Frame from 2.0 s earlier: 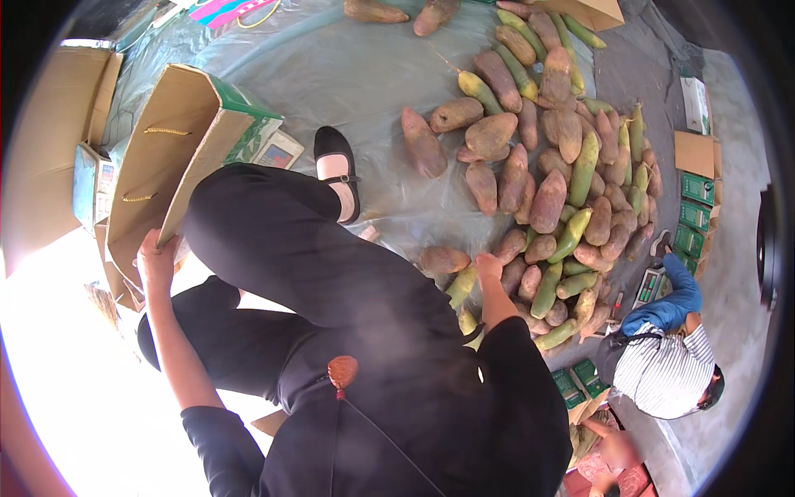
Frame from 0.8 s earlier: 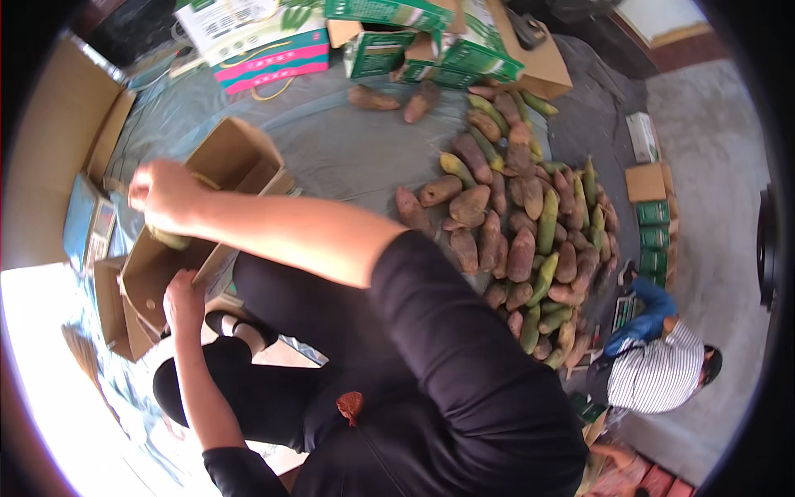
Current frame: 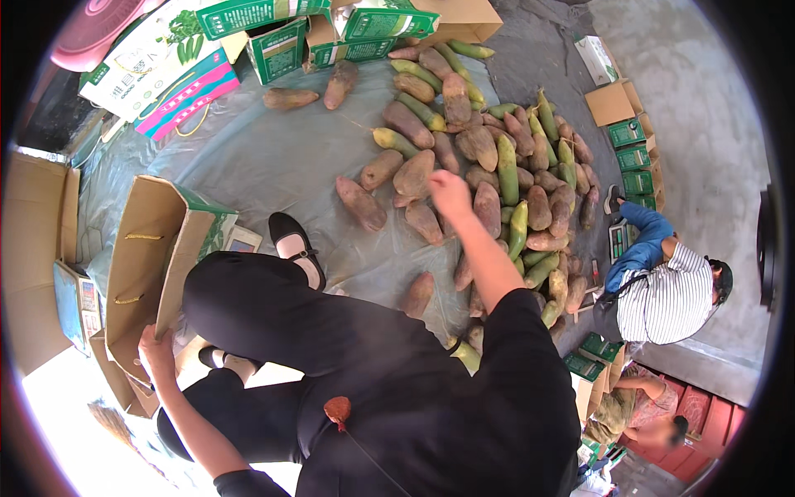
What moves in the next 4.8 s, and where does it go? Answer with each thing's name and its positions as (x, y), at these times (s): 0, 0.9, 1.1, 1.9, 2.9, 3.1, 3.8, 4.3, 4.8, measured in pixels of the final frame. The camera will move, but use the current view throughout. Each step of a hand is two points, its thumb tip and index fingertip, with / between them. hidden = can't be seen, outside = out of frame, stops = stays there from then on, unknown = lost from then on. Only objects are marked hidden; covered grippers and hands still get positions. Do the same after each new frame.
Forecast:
green radish with yellow tip: (518, 230) (518, 230) (518, 230) (518, 230) (504, 227) (480, 194) (131, 270) (176, 252) (176, 252)
left hand: (167, 332)/(162, 327) (163, 337)/(159, 335) (162, 337)/(158, 336) (165, 333)/(161, 329) (177, 333)/(172, 331) (175, 335)/(172, 332) (173, 333)/(167, 330) (172, 335)/(168, 333) (176, 344)/(172, 340)
right hand: (432, 182)/(429, 179) (507, 211)/(508, 207) (504, 214)/(506, 210) (516, 225)/(523, 220) (503, 232)/(520, 218) (489, 191)/(502, 175) (146, 271)/(126, 255) (237, 165)/(235, 156) (361, 151)/(362, 140)

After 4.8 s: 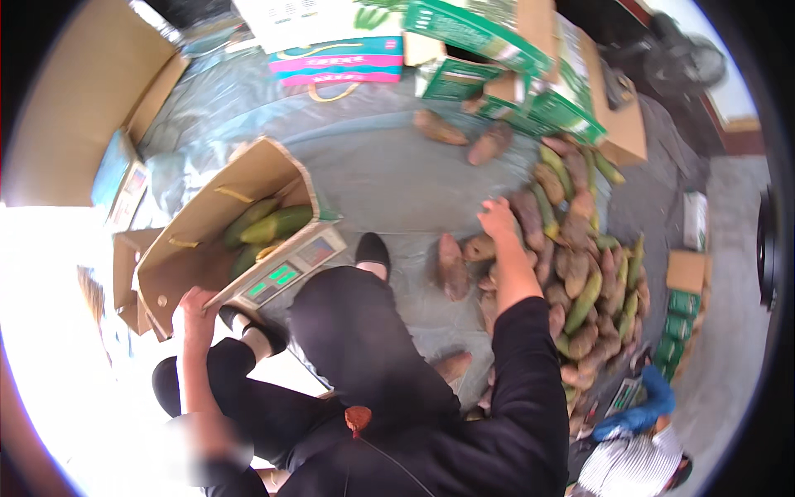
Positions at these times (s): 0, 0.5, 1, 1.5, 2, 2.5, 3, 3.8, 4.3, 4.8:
yellow-green radish with long root: (515, 226) (517, 221) (521, 215) (362, 230) (227, 248) stops
green radish: (531, 403) (531, 403) (531, 403) (531, 403) (531, 403) (531, 403) (531, 403) (532, 397) (528, 389) (490, 282)
left hand: (217, 303)/(215, 298) (220, 301)/(223, 297) (224, 297)/(224, 293) (223, 292)/(219, 288) (216, 292)/(211, 285) (211, 288)/(207, 282) (209, 285)/(202, 280) (207, 280)/(202, 272) (216, 290)/(210, 282) (224, 291)/(219, 283)
right hand: (480, 218)/(486, 207) (507, 206)/(507, 210) (562, 195)/(554, 209) (102, 254)/(122, 248) (293, 221)/(293, 214) (481, 318)/(481, 316) (457, 363)/(461, 366) (516, 411)/(529, 421) (517, 392)/(513, 400) (486, 324)/(484, 311)

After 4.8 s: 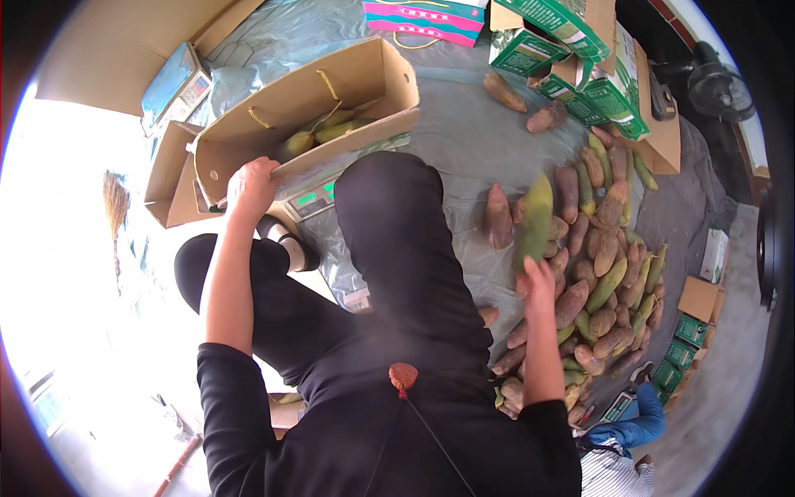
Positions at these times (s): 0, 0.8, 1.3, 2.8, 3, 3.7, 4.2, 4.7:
green radish: (535, 221) (352, 116) (352, 116) (365, 115) (370, 112) (338, 113) stops
left hand: (280, 181)/(276, 173) (281, 176)/(281, 169) (290, 173)/(285, 156) (297, 188)/(292, 170) (299, 188)/(291, 172) (288, 185)/(284, 166) (278, 181)/(278, 154) (266, 174)/(267, 148)
right hand: (528, 259)/(525, 251) (498, 151)/(502, 138) (534, 270)/(533, 265) (386, 126)/(375, 95) (390, 120)/(384, 91) (333, 67)/(347, 64) (573, 208)/(572, 203) (559, 343)/(559, 345)

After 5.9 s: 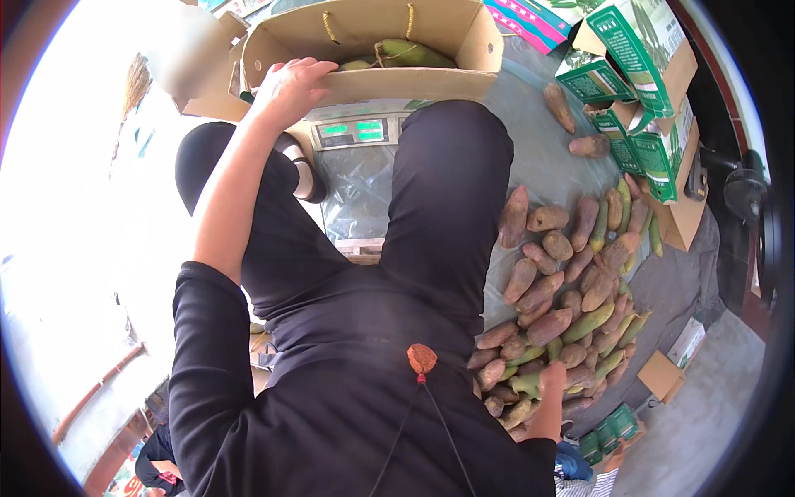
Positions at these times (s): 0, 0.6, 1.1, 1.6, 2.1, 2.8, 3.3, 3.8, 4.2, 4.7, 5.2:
long green radish: (529, 384) (605, 109) (409, 67) hidden hidden hidden hidden hidden hidden hidden hidden
large purple-red sweet potato: (548, 327) (548, 327) (548, 327) (548, 327) (548, 327) (548, 327) (548, 327) (550, 321) (516, 321) (495, 321) (495, 321)
left hand: (316, 91)/(326, 66) (313, 93)/(325, 72) (315, 91)/(323, 76) (323, 87)/(328, 69) (312, 86)/(321, 67) (299, 79)/(307, 60) (299, 82)/(307, 61) (296, 86)/(304, 65) (292, 83)/(304, 62) (290, 80)/(300, 57) (302, 93)/(302, 68)
right hand: (547, 368)/(551, 363) (660, 174)/(660, 152) (536, 77)/(534, 68) (557, 265)/(556, 260) (544, 305)/(542, 302) (527, 360)/(528, 356) (540, 338)/(545, 341) (531, 323)/(543, 340) (497, 328)/(508, 335) (526, 327)/(544, 319) (532, 326)/(545, 321)

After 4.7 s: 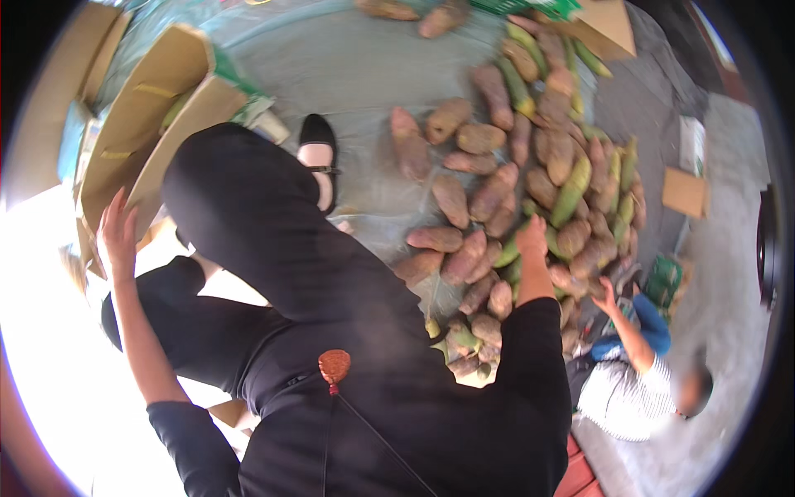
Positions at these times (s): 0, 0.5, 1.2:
short green radish: (511, 250) (521, 247) (530, 252)
left hand: (128, 211)/(120, 189) (141, 212)/(129, 194) (146, 207)/(136, 192)
right hand: (519, 234)/(534, 214) (527, 228)/(539, 214) (532, 259)/(545, 244)

